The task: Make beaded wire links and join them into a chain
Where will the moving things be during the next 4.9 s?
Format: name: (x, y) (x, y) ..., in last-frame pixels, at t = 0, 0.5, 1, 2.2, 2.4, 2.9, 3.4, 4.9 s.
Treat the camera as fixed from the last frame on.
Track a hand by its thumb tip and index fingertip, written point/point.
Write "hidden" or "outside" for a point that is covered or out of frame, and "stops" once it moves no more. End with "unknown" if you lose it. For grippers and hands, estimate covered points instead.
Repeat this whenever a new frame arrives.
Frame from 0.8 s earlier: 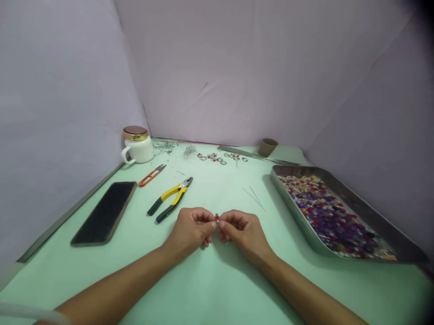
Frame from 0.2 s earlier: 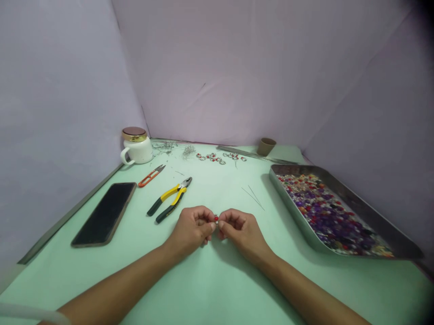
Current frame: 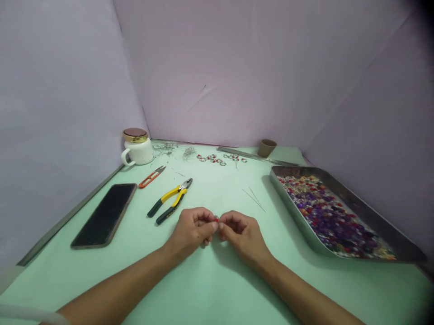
right hand: (219, 225)/(219, 227) (217, 223)/(219, 224) (218, 221)/(219, 224) (218, 223)/(219, 223) (218, 222)/(218, 226) (219, 223)/(218, 226) (218, 224)/(218, 223) (220, 217)/(217, 213)

